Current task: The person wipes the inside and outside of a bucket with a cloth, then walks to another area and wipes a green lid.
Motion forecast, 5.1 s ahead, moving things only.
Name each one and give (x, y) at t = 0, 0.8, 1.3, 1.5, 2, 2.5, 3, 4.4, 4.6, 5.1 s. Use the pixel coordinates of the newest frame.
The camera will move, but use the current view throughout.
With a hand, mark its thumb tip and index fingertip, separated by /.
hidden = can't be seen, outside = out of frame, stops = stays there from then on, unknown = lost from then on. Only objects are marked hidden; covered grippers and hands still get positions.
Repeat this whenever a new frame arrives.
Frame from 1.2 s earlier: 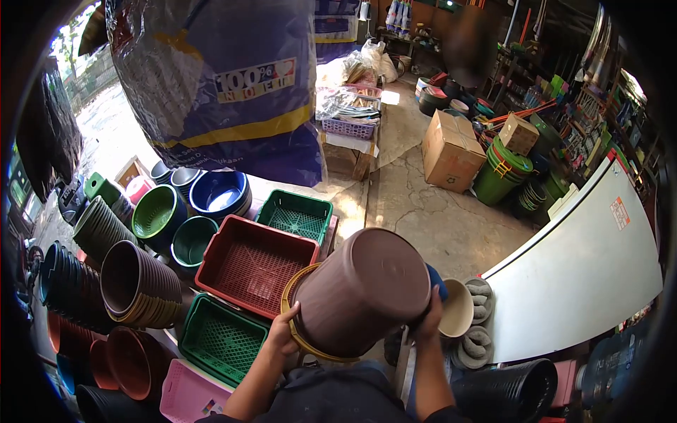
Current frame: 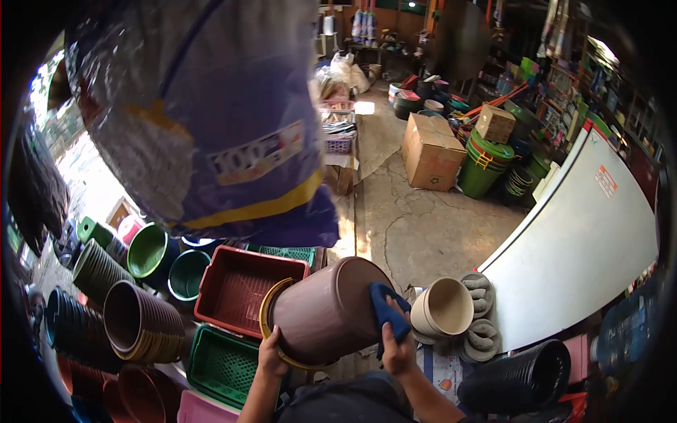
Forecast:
brown plastic bucket with yellow handle: (328, 313) (317, 314) (337, 304) (354, 309) (361, 324) (279, 372) (120, 355) (117, 320) (118, 320) (124, 318)
blue cloth: (388, 311) (381, 298) (408, 315) (421, 294) (373, 265) (312, 296) (150, 281) (140, 283) (140, 284) (145, 282)
left hand: (274, 327)/(289, 321) (263, 324)/(272, 315) (299, 322)/(296, 315) (339, 347)/(336, 330) (372, 374)/(381, 358) (282, 419)/(251, 419) (124, 403)/(117, 393) (113, 346)/(113, 344) (116, 346)/(115, 345) (121, 348)/(115, 350)
right hand: (383, 329)/(389, 303) (375, 317)/(380, 287) (420, 305)/(409, 303) (433, 276)/(424, 282) (368, 272)/(362, 274) (308, 317)/(298, 309) (145, 305)/(140, 287) (134, 291)/(136, 281) (134, 293)/(136, 281) (137, 282)/(142, 278)

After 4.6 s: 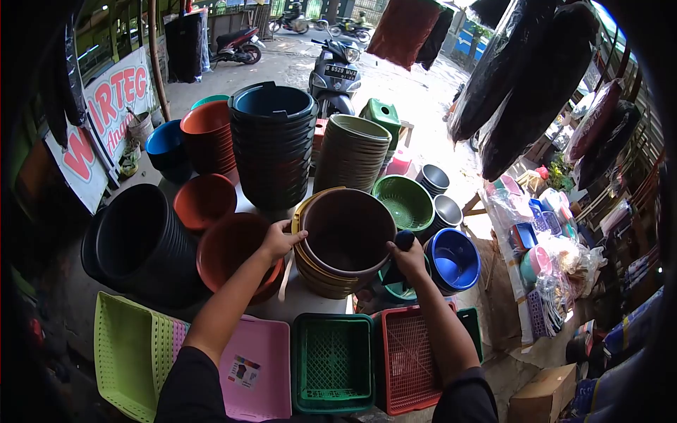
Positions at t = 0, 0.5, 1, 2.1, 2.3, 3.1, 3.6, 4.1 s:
brown plastic bucket with yellow handle: (345, 233) (347, 235) (367, 256) hidden hidden hidden hidden hidden
blue cloth: (401, 250) (404, 252) (407, 361) outside outside outside outside outside
left hand: (306, 234)/(302, 225) (303, 233)/(291, 219) (376, 338)/(375, 327) outside (498, 410)/(498, 406) (510, 390)/(508, 386) (521, 393)/(519, 390) (557, 410)/(555, 410)
right hand: (388, 245)/(399, 239) (401, 243)/(404, 244) (420, 359)/(414, 353) outside outside outside outside outside

